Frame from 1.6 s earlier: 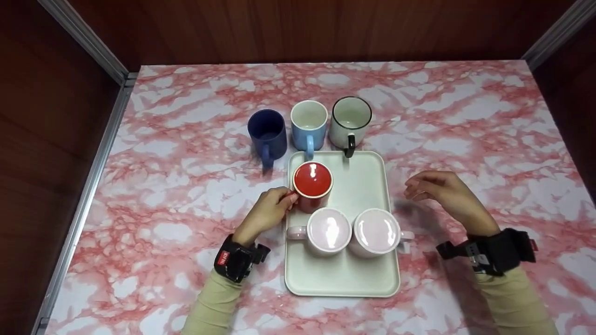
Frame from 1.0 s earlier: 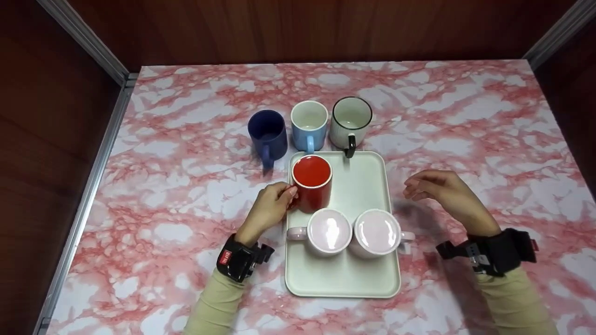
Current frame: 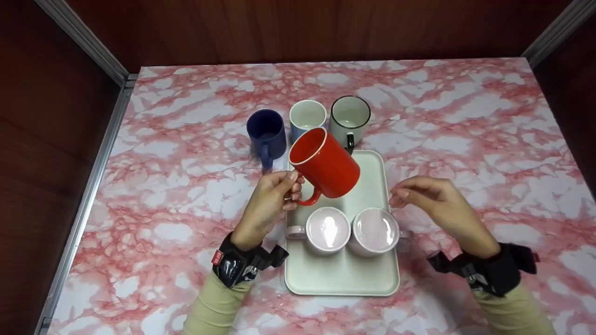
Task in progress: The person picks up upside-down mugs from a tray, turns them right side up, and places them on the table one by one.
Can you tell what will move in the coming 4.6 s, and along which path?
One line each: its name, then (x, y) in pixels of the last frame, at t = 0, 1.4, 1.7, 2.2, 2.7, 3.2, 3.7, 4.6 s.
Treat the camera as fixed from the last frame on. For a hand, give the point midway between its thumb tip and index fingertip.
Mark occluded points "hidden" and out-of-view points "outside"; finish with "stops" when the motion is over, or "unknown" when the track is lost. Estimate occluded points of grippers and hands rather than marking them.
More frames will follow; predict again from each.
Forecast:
red mug: (325, 164) (359, 171) (364, 171) (370, 170) (388, 159) (416, 136) (410, 124) (390, 126)
left hand: (305, 176) (336, 188) (345, 192) (350, 196) (326, 181) (300, 180) (281, 184) (281, 188)
right hand: (399, 189) (356, 206) (364, 208) (375, 207) (395, 194) (421, 166) (411, 147) (394, 143)

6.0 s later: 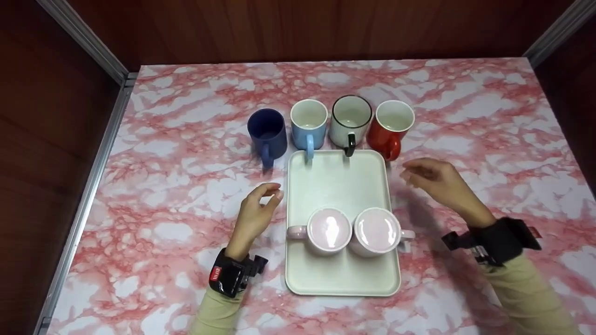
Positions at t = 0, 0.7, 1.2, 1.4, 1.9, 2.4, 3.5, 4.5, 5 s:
pink mug: (376, 233) (376, 233) (376, 233) (377, 233) (377, 233) (380, 231) (395, 182) (379, 172) (378, 170)
left hand: (286, 187) (291, 194) (293, 196) (293, 196) (292, 197) (291, 197) (313, 196) (367, 202) (373, 201)
right hand: (408, 169) (407, 230) (401, 236) (403, 236) (409, 238) (415, 238) (409, 210) (390, 207) (386, 205)

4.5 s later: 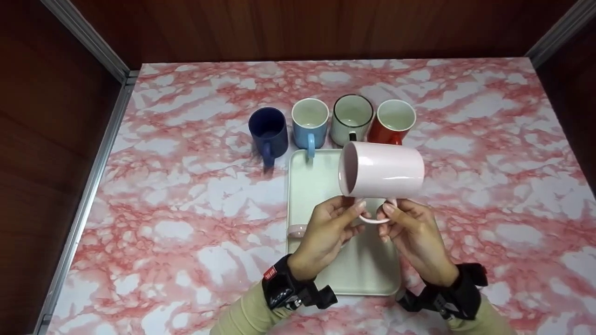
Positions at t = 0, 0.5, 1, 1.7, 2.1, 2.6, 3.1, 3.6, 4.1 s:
pink mug: (382, 171) (379, 169) (387, 178) (421, 175) (436, 164) (434, 157) (430, 151) (429, 139) (430, 135)
left hand: (368, 202) (374, 200) (391, 206) (429, 205) (442, 192) (441, 181) (439, 173) (435, 163) (436, 156)
right hand: (391, 206) (387, 204) (399, 212) (454, 190) (463, 189) (467, 192) (473, 191) (484, 196) (472, 205)

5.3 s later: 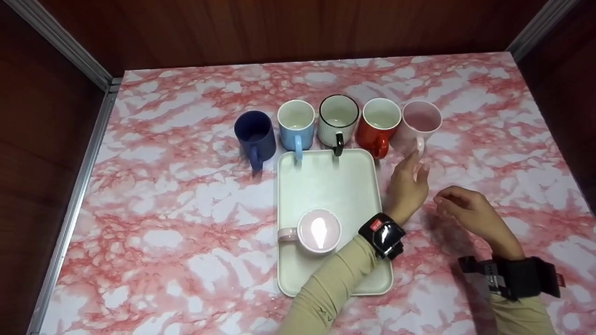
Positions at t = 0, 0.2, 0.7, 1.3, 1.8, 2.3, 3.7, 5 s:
pink mug: (319, 233) (319, 233) (319, 233) (319, 233) (319, 233) (319, 233) (325, 228) (339, 200)
left hand: (427, 153) (432, 160) (448, 184) (392, 195) (326, 199) (306, 229) (308, 236) (324, 216)
right hand: (439, 196) (437, 195) (425, 195) (408, 198) (410, 199) (409, 200) (386, 226) (340, 241)

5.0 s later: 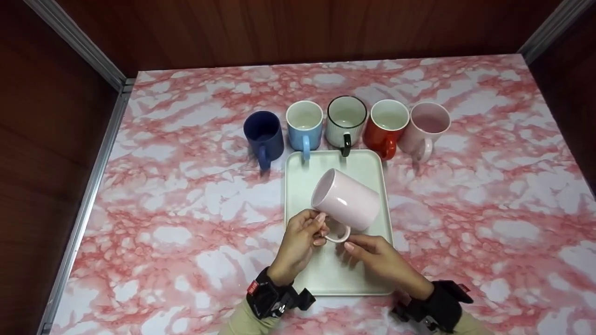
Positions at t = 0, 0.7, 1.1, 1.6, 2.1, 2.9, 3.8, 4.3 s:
pink mug: (346, 200) (352, 197) (355, 197) (363, 197) (385, 194) (428, 187) (470, 153) (466, 137)
left hand: (331, 215) (342, 217) (347, 223) (352, 223) (337, 211) (325, 206) (312, 202) (311, 203)
right hand: (346, 241) (356, 226) (362, 226) (374, 226) (397, 222) (440, 215) (482, 173) (478, 157)

